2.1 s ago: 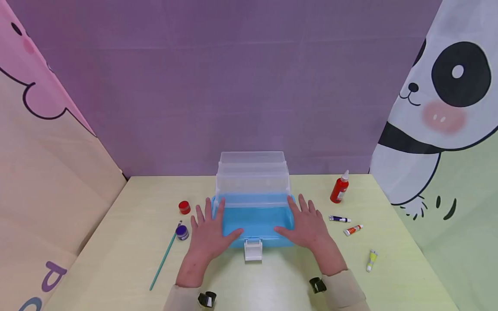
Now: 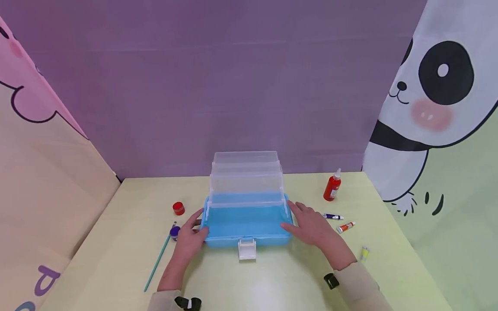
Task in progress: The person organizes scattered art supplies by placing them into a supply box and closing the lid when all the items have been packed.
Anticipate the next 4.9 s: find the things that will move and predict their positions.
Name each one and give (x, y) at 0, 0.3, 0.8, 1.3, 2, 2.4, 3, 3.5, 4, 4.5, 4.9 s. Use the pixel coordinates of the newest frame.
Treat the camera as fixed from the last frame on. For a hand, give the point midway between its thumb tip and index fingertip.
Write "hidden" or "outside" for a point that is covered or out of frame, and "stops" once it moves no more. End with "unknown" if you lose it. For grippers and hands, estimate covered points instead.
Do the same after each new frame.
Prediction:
right hand: (278, 212) (280, 209) (290, 206) (294, 194) (326, 163) (334, 165) (328, 174) (326, 176) (323, 182) (323, 186) (323, 191)

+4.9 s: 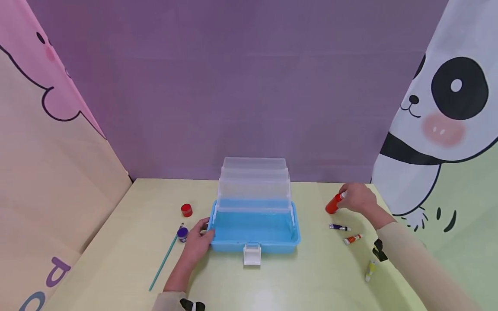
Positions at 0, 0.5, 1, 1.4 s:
right hand: (331, 200) (338, 204) (342, 200) (342, 202)

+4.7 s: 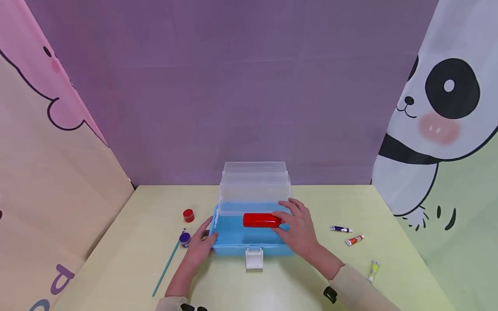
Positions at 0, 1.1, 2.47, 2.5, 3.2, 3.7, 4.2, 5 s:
red paint bottle with white nozzle: (262, 220) (266, 231) stops
right hand: (265, 219) (271, 211) (332, 215) (333, 216) (351, 217) (348, 221) (344, 226) (340, 232)

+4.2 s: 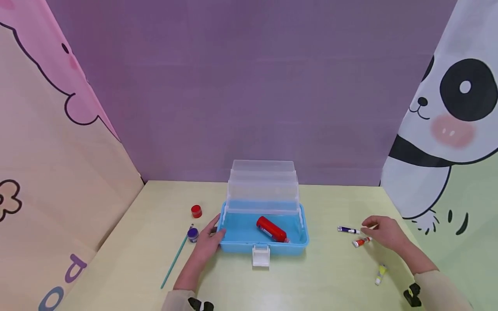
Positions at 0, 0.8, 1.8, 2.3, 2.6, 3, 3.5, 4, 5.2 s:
purple paint tube: (349, 230) (348, 230) (348, 229) (347, 229) (345, 227) (344, 224) (342, 220) (337, 214) (326, 209)
right hand: (351, 227) (347, 233) (347, 233) (344, 233) (344, 230) (342, 227) (340, 223) (335, 218) (325, 212)

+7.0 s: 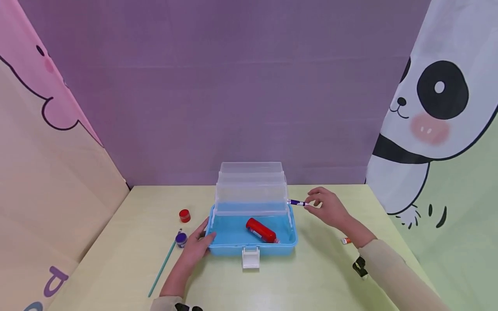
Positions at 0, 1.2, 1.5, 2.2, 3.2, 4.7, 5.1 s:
purple paint tube: (298, 203) (280, 199) (277, 197) (271, 197) (269, 207) stops
right hand: (296, 205) (280, 200) (278, 200) (273, 199) (276, 190) (330, 217) (343, 223)

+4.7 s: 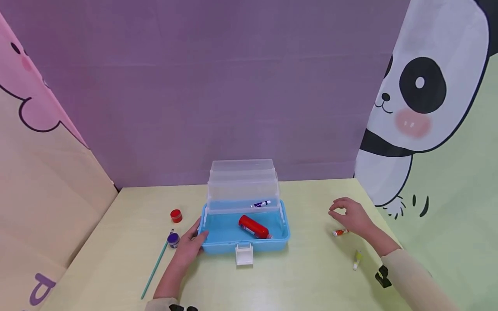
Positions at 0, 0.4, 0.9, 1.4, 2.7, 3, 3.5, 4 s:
orange paint tube: (341, 232) (341, 232) (341, 232) (341, 232) (338, 228) (337, 229) (328, 223) (321, 215)
right hand: (321, 211) (333, 217) (343, 219) (343, 223) (338, 231) (336, 230) (325, 225) (320, 218)

